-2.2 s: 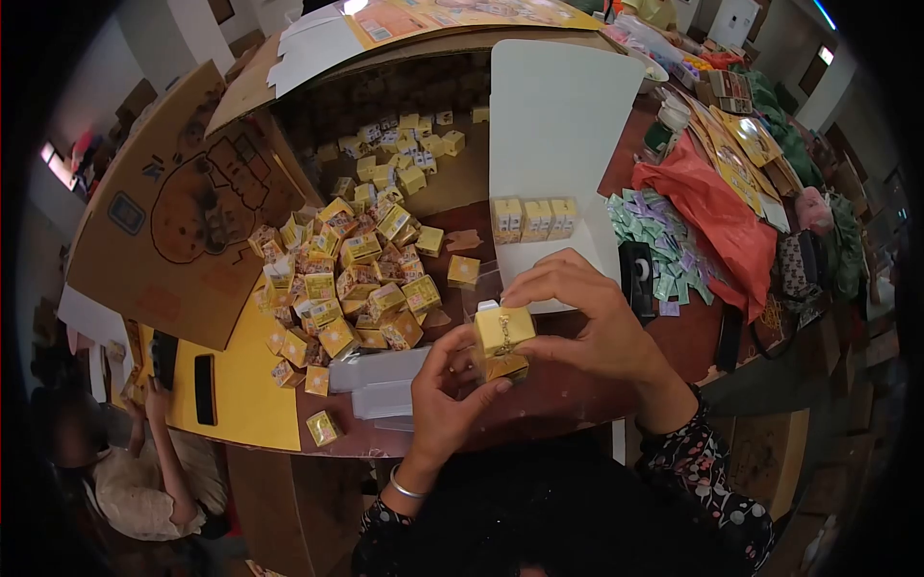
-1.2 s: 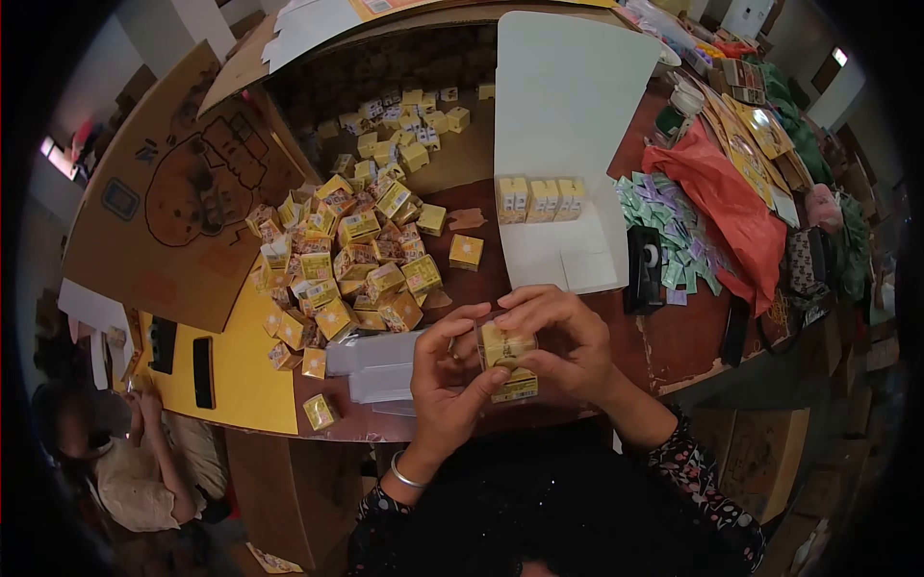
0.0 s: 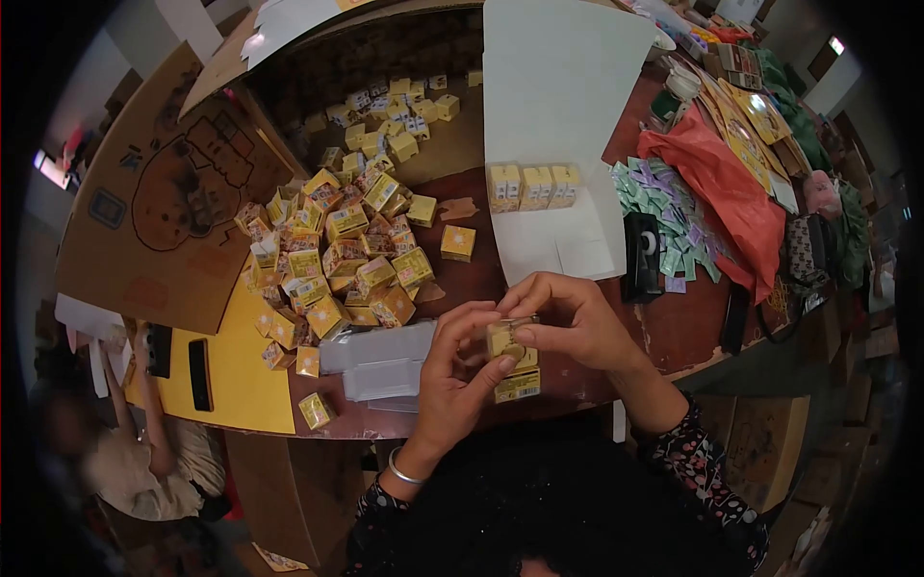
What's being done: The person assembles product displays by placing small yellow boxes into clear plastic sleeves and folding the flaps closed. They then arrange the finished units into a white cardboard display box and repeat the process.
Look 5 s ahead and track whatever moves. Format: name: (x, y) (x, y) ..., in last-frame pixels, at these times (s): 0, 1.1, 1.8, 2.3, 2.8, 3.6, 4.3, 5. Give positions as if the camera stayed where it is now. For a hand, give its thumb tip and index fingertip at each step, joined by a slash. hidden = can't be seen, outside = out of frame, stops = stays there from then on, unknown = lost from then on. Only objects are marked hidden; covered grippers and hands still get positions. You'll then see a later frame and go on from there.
clear plastic sleeve with yellow box: (514, 361) (525, 347) (544, 348) (545, 342) (525, 325) (533, 329) (564, 258) (592, 174)
pale yellow keychain toy: (511, 343) (523, 332) (543, 334) (542, 330) (526, 320) (532, 320) (579, 258) (592, 173)
left hand: (512, 361)/(495, 313) (519, 356)/(507, 337) (540, 356)/(523, 335) (539, 354)/(528, 334) (528, 356)/(535, 342) (539, 359)/(528, 334) (539, 347)/(553, 329) (523, 322)/(533, 283)
right hand: (519, 335)/(522, 325) (665, 266)/(660, 257) (660, 289)/(656, 296) (660, 299)/(659, 300) (553, 345)/(549, 335) (542, 339)/(538, 315) (588, 274)/(599, 226) (609, 191)/(597, 159)

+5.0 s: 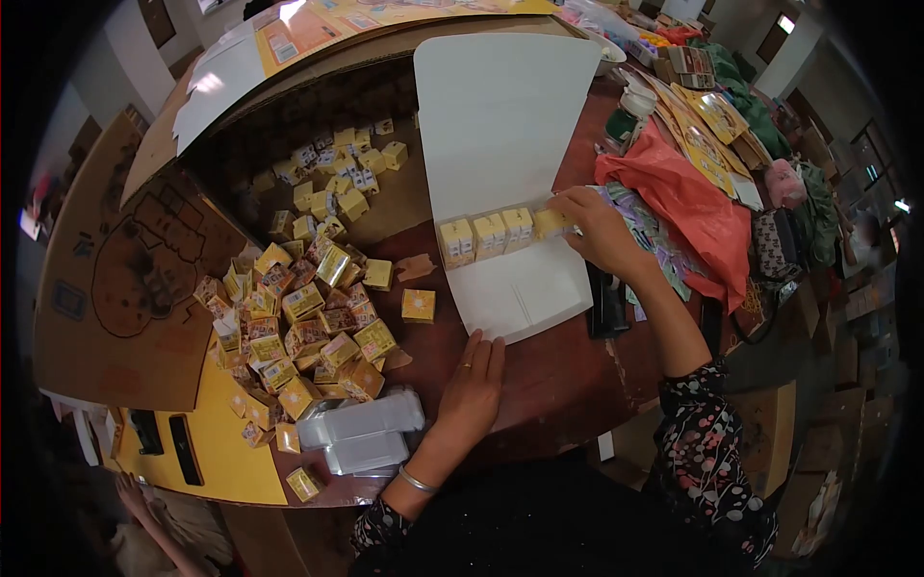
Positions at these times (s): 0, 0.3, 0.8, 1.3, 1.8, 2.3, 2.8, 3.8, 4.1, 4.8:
clear plastic sleeve with yellow box: (550, 221) (535, 216) (526, 213) stops
pale yellow keychain toy: (550, 218) (536, 213) (526, 208) stops
clear plastic sleeve: hidden hidden hidden hidden (363, 440) (363, 437) (374, 430) (448, 426) (442, 425) (366, 447)
left hand: (494, 381)/(500, 342) (498, 381)/(495, 343) (550, 322)/(546, 273) (549, 328)/(549, 282) (506, 442)/(500, 418) (366, 454)/(343, 433) (363, 429)/(353, 411) (419, 447)/(416, 424) (432, 466)/(432, 422) (381, 466)/(347, 423)
right hand: (569, 235)/(554, 203) (556, 224)/(535, 196) (541, 228)/(527, 196) (536, 218)/(521, 191) (416, 323)/(408, 300) (397, 411)/(406, 393) (411, 392)/(409, 380) (487, 384)/(469, 370) (468, 393)/(462, 400) (417, 320)/(393, 289)

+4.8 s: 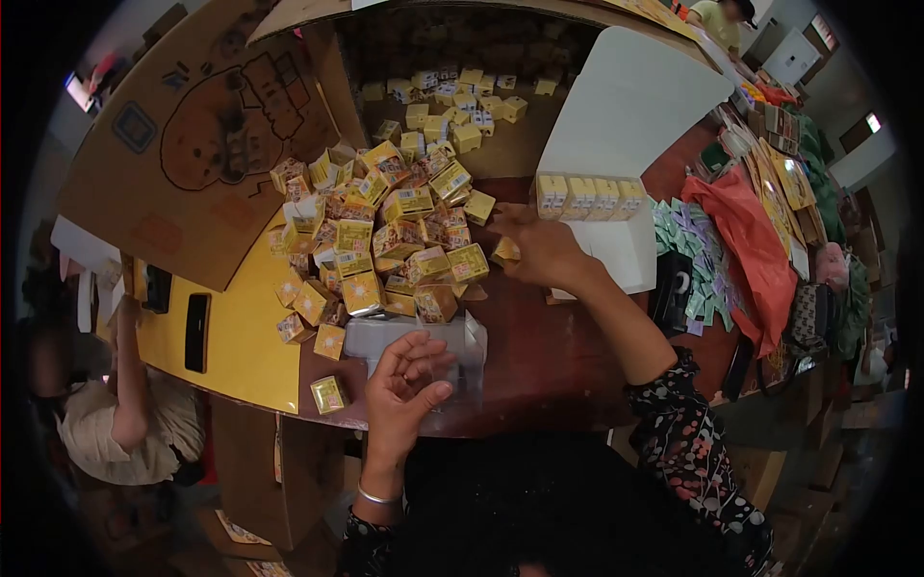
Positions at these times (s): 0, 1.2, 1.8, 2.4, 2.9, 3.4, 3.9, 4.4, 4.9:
small yellow printed box: (507, 252) (568, 335) (545, 329) (554, 342) (547, 387) (538, 414) (543, 411) (542, 411) (538, 380)
clear plastic sleeve: (445, 361) (534, 362) (540, 356) (557, 340) (550, 389) (540, 420) (545, 421) (544, 420) (545, 390)
left hand: (452, 386)/(424, 333) (546, 384)/(518, 324) (536, 376)/(509, 311) (546, 376)/(526, 316) (538, 393)/(534, 365) (529, 419)/(527, 395) (537, 424)/(534, 381) (533, 416)/(536, 389) (526, 395)/(523, 378)
right hand: (509, 260)/(497, 222) (593, 349)/(587, 323) (570, 340)/(575, 319) (584, 348)/(576, 303) (556, 383)/(557, 361) (541, 404)/(543, 392) (548, 392)/(553, 393) (553, 399)/(552, 397) (696, 309)/(691, 308)

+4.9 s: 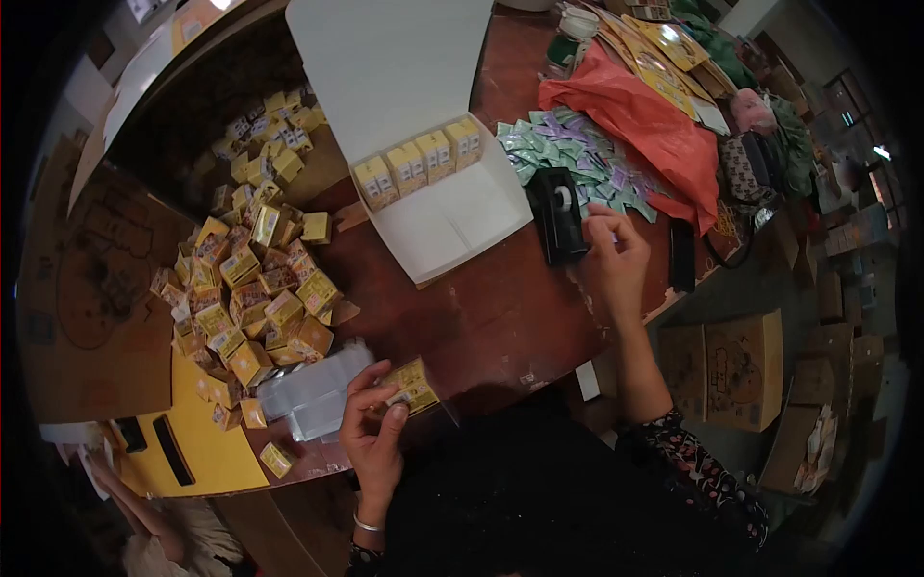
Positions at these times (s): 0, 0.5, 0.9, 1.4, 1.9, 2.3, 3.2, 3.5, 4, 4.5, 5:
small yellow printed box: (410, 387) (427, 375) (432, 369) (431, 333) (422, 334) (428, 331) (395, 391) (372, 393) (371, 403) (380, 479) (360, 503)
clear plastic sleeve: (419, 395) (434, 384) (437, 379) (430, 337) (423, 340) (429, 339) (396, 375) (358, 371) (359, 381) (370, 465) (350, 494)
pale yellow keychain toy: hidden hidden hidden hidden hidden hidden hidden hidden (231, 193) (177, 437) (219, 497)
left hand: (404, 406)/(394, 390) (420, 398)/(409, 380) (424, 390)/(413, 372) (440, 368)/(437, 352) (445, 371)/(436, 358) (449, 371)/(423, 348) (405, 411)/(373, 347) (378, 414)/(342, 370) (375, 424)/(343, 382) (386, 496)/(353, 452) (367, 518)/(340, 484)
right hand: (582, 225)/(578, 225) (584, 229)/(578, 237) (577, 255)/(574, 262) (495, 349)/(487, 341) (450, 354)/(442, 339) (444, 352)/(431, 336) (349, 280)/(328, 256) (285, 177)/(290, 147) (248, 197)/(227, 171) (172, 434)/(172, 424) (224, 502)/(216, 490)

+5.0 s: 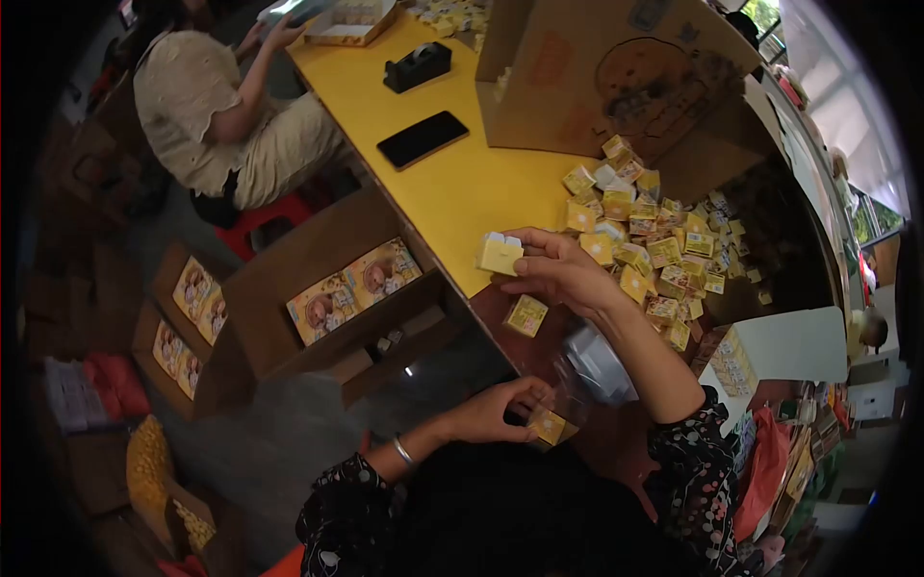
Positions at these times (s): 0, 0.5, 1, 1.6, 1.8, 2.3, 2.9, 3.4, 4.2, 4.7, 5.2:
small yellow printed box: (547, 427) (508, 462) (548, 458) (654, 424) (666, 406) (696, 420) (701, 448) (712, 445) (708, 448) (718, 428) (707, 435)
clear plastic sleeve: (557, 415) (522, 470) (552, 457) (658, 413) (669, 395) (698, 406) (707, 428) (716, 432) (715, 447) (724, 414) (710, 429)
pale yellow keychain toy: (501, 254) (395, 341) hidden hidden hidden hidden hidden hidden hidden hidden hidden
pale yellow keychain toy: hidden hidden hidden hidden hidden (754, 384) (738, 425) (733, 424) (717, 423) (757, 409) (753, 418)
left hand: (535, 439)/(553, 400) (495, 484)/(517, 442) (524, 478)/(547, 429) (642, 439)/(657, 395) (655, 420)/(668, 376) (690, 423)/(695, 382) (704, 428)/(709, 410) (712, 437)/(719, 408) (691, 459)/(723, 431) (703, 442)/(725, 404) (700, 442)/(717, 400)
right hand: (514, 268)/(495, 243) (393, 351)/(408, 344) (659, 281)/(646, 272) (700, 314)/(705, 305) (686, 324)/(695, 313) (745, 406)/(762, 370) (726, 449)/(742, 417) (721, 440)/(743, 407) (713, 432)/(722, 405) (753, 425)/(766, 399) (741, 433)/(770, 418)

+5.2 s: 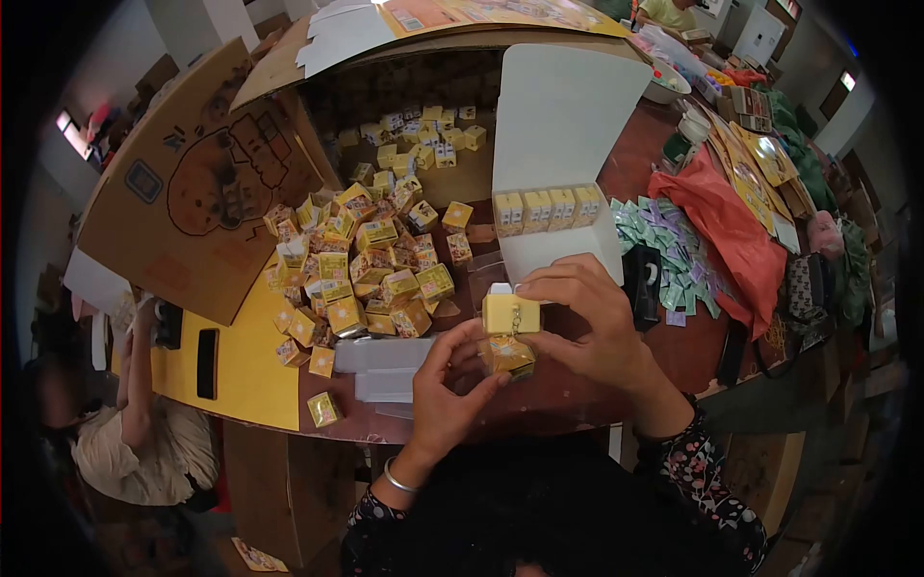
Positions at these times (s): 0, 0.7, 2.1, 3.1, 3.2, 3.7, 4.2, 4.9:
small yellow printed box: (510, 359) (513, 410) (509, 441) (515, 443) (514, 443) (515, 444) (515, 443) (535, 400)
clear plastic sleeve: (505, 352) (507, 390) (508, 427) (515, 424) (514, 423) (516, 423) (516, 423) (531, 378)
pale yellow keychain toy: (510, 312) (506, 382) (508, 421) (515, 416) (514, 415) (516, 416) (516, 416) (528, 367)
left hand: (507, 376)/(481, 321) (500, 409)/(493, 364) (501, 417)/(498, 405) (507, 433)/(504, 391) (506, 432)/(505, 391) (507, 427)/(507, 392) (505, 426)/(510, 404) (516, 392)/(510, 373)
right hand: (528, 330)/(527, 288) (517, 390)/(505, 356) (509, 403)/(523, 401) (519, 396)/(532, 398) (521, 394)/(533, 395) (518, 396)/(533, 395) (529, 410)/(536, 405) (657, 303)/(657, 310)

